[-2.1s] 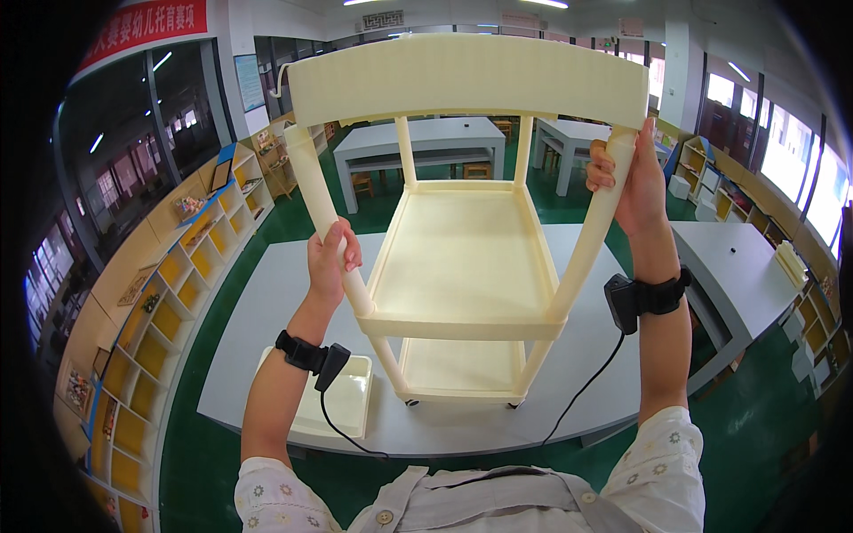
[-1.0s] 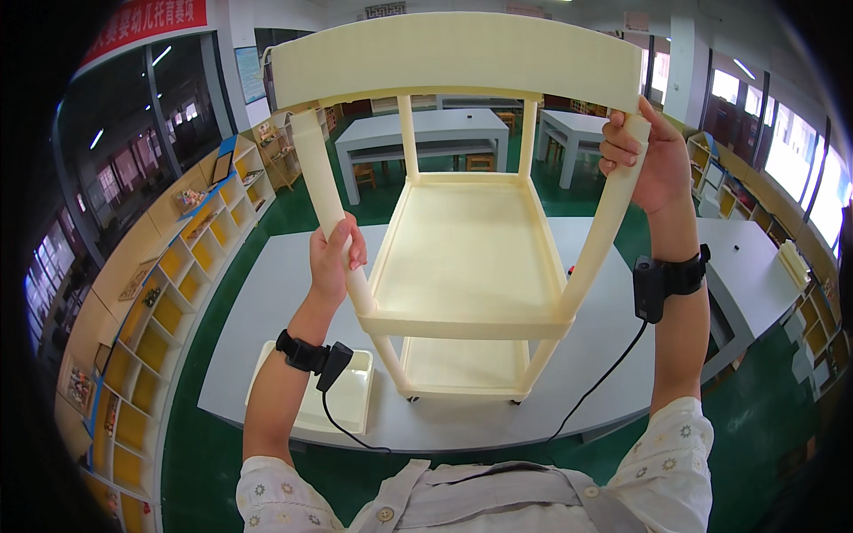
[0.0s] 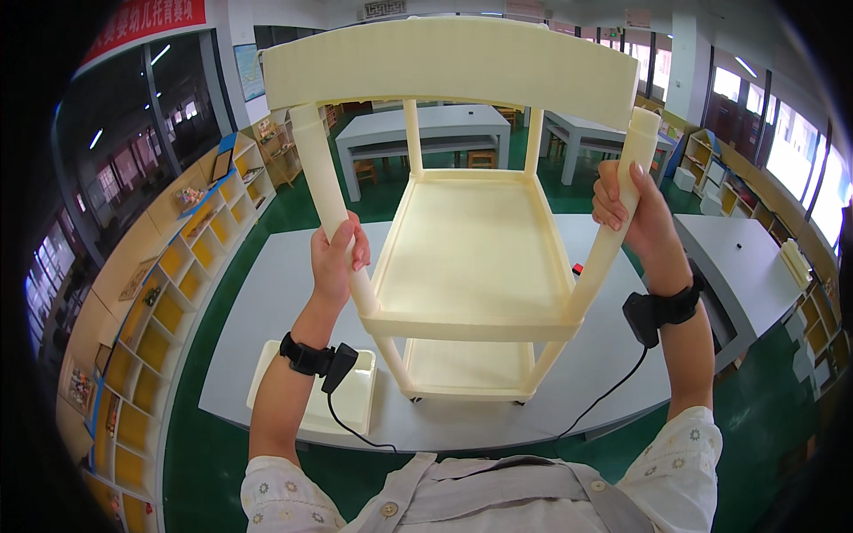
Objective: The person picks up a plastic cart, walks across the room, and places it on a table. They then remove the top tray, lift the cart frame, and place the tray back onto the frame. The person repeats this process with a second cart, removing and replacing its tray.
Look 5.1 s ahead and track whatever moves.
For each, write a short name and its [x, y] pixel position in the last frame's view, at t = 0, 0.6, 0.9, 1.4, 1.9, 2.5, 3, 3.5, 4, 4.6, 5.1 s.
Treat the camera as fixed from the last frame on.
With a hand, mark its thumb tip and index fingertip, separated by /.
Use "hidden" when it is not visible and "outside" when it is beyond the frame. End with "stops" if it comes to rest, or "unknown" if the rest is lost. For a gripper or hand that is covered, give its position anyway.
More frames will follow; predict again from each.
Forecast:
cream cart tray with corner sockets: [450, 63] [474, 71] [491, 73] [498, 75] [499, 74] [501, 71] [500, 64] [501, 57] [519, 54] [518, 37] [329, 115]
cream U-shaped cart handle: hidden [589, 32] [626, 38] [662, 47] [665, 47] [664, 48] [663, 45] [662, 44] [672, 43] hidden hidden
small cream plastic cap: hidden hidden [350, 45] [393, 42] [395, 42] hidden hidden hidden hidden hidden hidden
left hand: [347, 218]/[355, 229] [398, 288]/[395, 253] [377, 272]/[394, 276] [321, 152]/[332, 160] [314, 141]/[327, 161] [313, 139]/[325, 159] [311, 139]/[324, 158] [312, 141]/[325, 159] [514, 93]/[516, 20] [553, 12]/outside unknown
right hand: [635, 156]/[615, 188] [562, 191]/[577, 139] [697, 130]/[689, 131] [698, 140]/[668, 133] [704, 140]/[674, 130] [707, 138]/[669, 125] [706, 125]/[667, 126] [700, 113]/[674, 129] [697, 114]/[674, 135] [673, 125]/[666, 148] [649, 120]/[655, 137]

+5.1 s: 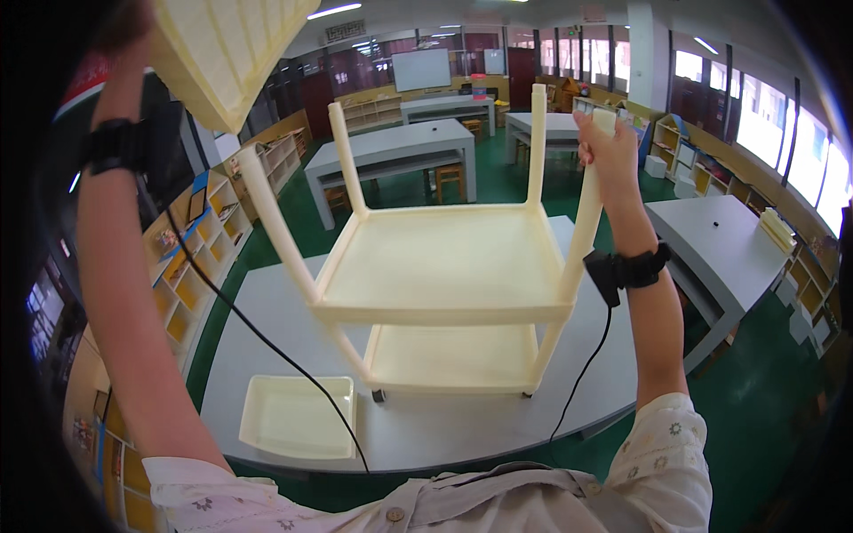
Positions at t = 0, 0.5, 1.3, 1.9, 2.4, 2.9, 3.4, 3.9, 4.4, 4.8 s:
cream plastic wheeled cart frame: [446, 269] [473, 245] [474, 252] stops
cream cart tray with corner sockets: [275, 159] [202, 237] [462, 420] [486, 430] [437, 426] [418, 423] [416, 431] [409, 429] stops
shallow cream plastic bin: [299, 416] [299, 416] [299, 416] [299, 416] [287, 393] [406, 407] [415, 431] [414, 440] [417, 440] [408, 438]
cream U-shaped cart handle: hidden hidden [586, 355] [605, 396] [549, 406] [519, 391] stops
small cream plastic cap: hidden hidden [409, 378] [409, 378] [362, 369] [334, 379] [332, 392] [335, 392] [338, 392] [331, 395]
right hand: [577, 113]/[587, 129] [556, 105]/[564, 116] [619, 353]/[586, 352] [606, 427]/[608, 423] [543, 437]/[545, 437] [519, 421]/[522, 421] [528, 429]/[529, 426] [529, 434]/[528, 428] [527, 430]/[528, 429] [522, 429]/[523, 428]

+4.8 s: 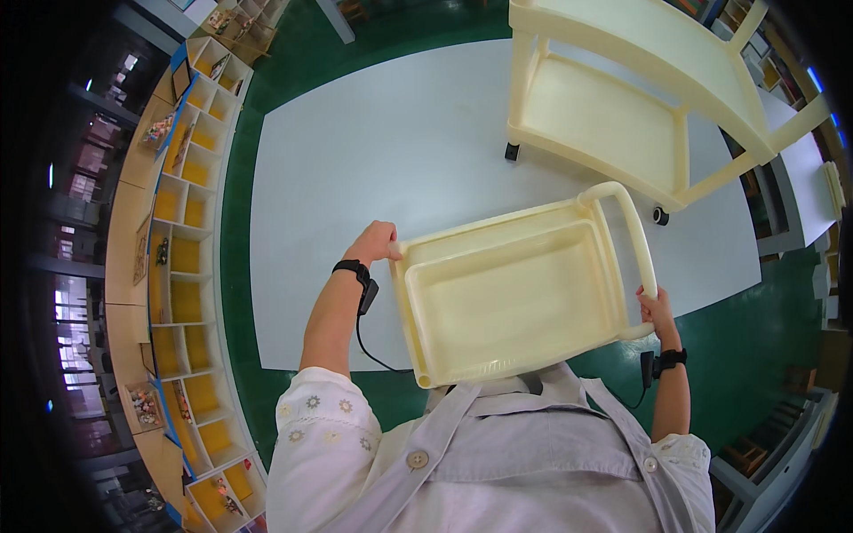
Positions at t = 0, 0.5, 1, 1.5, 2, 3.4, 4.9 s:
cream cart tray with corner sockets: [507, 290] [505, 288] [512, 279] [511, 282] [468, 284] [409, 285] [512, 271]
shallow cream plastic bin: [509, 300] [509, 296] [519, 287] [519, 290] [472, 290] [384, 270] [514, 256]
cream U-shaped cart handle: [641, 251] [642, 252] [647, 249] [646, 246] [603, 258] [413, 400] [376, 275]
small cream plastic cap: [396, 248] [386, 240] [338, 342] [330, 329] [524, 291] [382, 302] [492, 250]
left hand: [398, 258]/[389, 242] [392, 244]/[382, 239] [312, 314]/[292, 314] [338, 328]/[333, 325] [469, 369]/[472, 344] [403, 401]/[412, 389] [423, 355]/[415, 342]
right hand: [639, 296]/[639, 293] [638, 296]/[638, 293] [642, 296]/[643, 293] [641, 292]/[641, 289] [598, 305]/[603, 292] [479, 280]/[468, 263] [456, 280]/[440, 269]

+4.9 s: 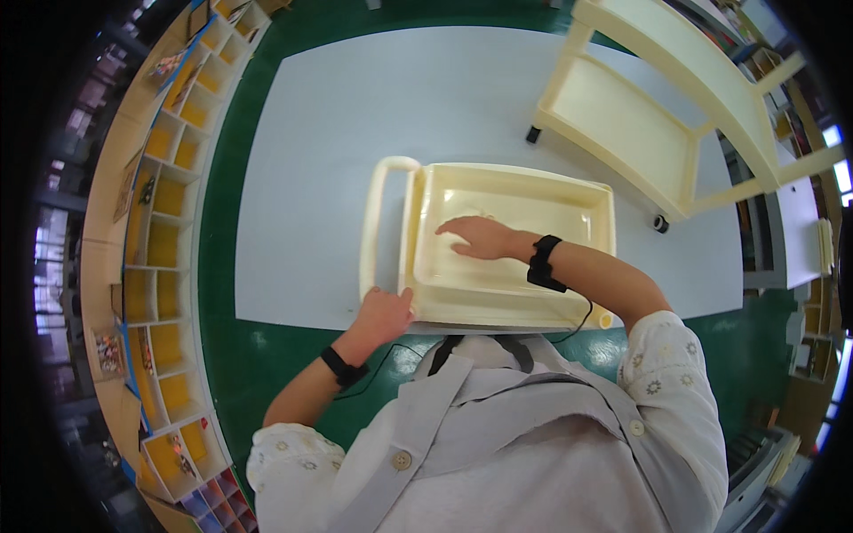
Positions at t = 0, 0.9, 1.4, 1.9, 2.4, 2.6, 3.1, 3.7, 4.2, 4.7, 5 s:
shallow cream plastic bin: [513, 233] [512, 235] [511, 236] [520, 256] stops
cream U-shaped cart handle: [371, 233] [364, 230] [362, 226] [364, 224] [363, 238] [366, 228] [371, 219] [372, 218] [369, 221] [311, 188] [349, 228]
left hand: [407, 321]/[401, 307] [413, 332]/[402, 324] [398, 341]/[401, 322] [418, 224]/[416, 207] [416, 199]/[407, 187] [417, 195]/[406, 186] [415, 195]/[402, 188] [414, 194]/[400, 185] [413, 191]/[403, 184] [343, 105]/[318, 107] [265, 171]/[269, 183]

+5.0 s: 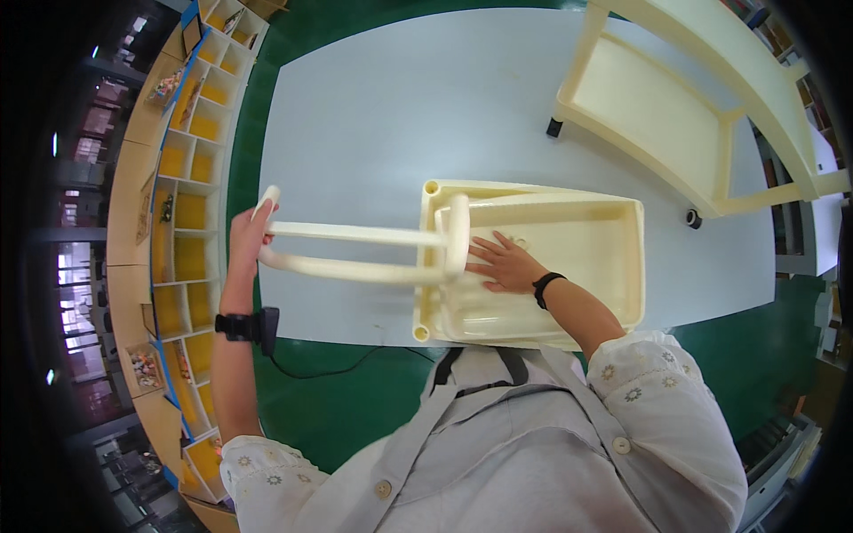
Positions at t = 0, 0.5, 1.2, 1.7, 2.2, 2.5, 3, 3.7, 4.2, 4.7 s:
cream plastic wheeled cart frame: [693, 83] [693, 83] [693, 83] [693, 83] [693, 83] [693, 83] [743, 105] [768, 166] [761, 154] [766, 156]
cream cart tray with corner sockets: [528, 264] [528, 264] [530, 265] [488, 263] [454, 254] [458, 257] [458, 257] [437, 218] [444, 217] [453, 220]
shallow cream plastic bin: [544, 266] [544, 266] [539, 270] [493, 260] [450, 246] [450, 249] [450, 249] [429, 212] [438, 210] [450, 213]
cream U-shaped cart handle: [357, 269] [519, 301] [525, 296] [490, 289] [454, 270] [455, 270] [455, 270] [438, 230] [450, 228] [467, 231]
small cream plastic cap: [520, 243] [520, 243] [502, 237] [491, 233] hidden hidden hidden hidden hidden hidden
left hand: [271, 200]/[278, 208] [429, 239]/[437, 243] [424, 285]/[405, 274] [397, 310]/[380, 296] [384, 320]/[374, 311] [348, 333]/[329, 323] [463, 302]/[466, 291] [489, 268]/[490, 244] [342, 314]/[327, 311] [386, 277]/[361, 257]
right hand: [486, 281]/[463, 266] [607, 226]/[597, 223] [630, 339]/[632, 320] [589, 293]/[601, 252] [585, 191]/[588, 158] [718, 61]/[734, 42] [753, 139]/[769, 132] [792, 231]/[805, 218] [792, 218]/[805, 210] [798, 227]/[808, 217]

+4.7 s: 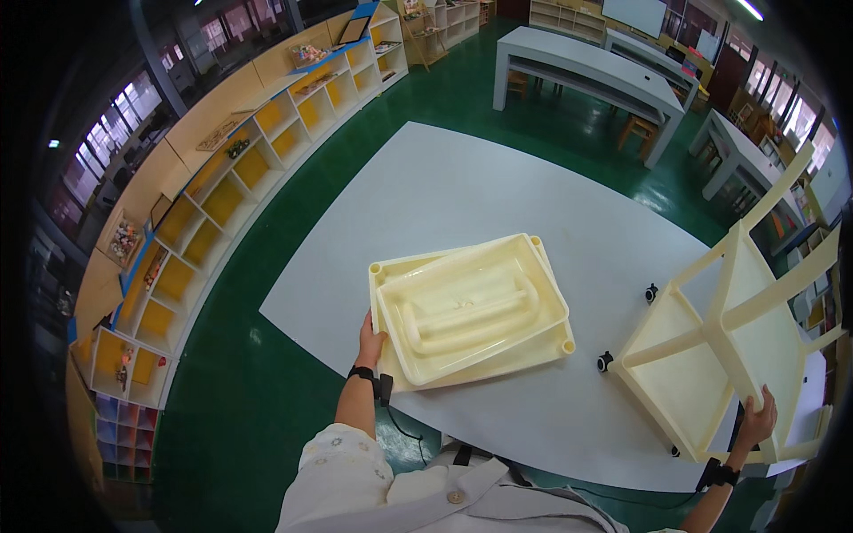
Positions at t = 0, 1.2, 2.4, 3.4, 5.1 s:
cream plastic wheeled cart frame: [740, 340] [731, 356] [728, 343] [726, 324] [727, 294]
cream cart tray with corner sockets: [471, 314] [476, 319] [520, 310] stops
shallow cream plastic bin: [472, 308] [479, 310] [529, 310] stops
cream U-shaped cart handle: [476, 329] [511, 326] [569, 346] stops
left hand: [387, 331]/[377, 305] [427, 375]/[432, 351] [518, 316]/[526, 295] [684, 279]/[669, 297] [702, 198]/[678, 147]
right hand: [754, 398]/[765, 389] [748, 381]/[762, 378] [723, 403]/[742, 399] [684, 377]/[709, 347] [708, 366]/[732, 344]

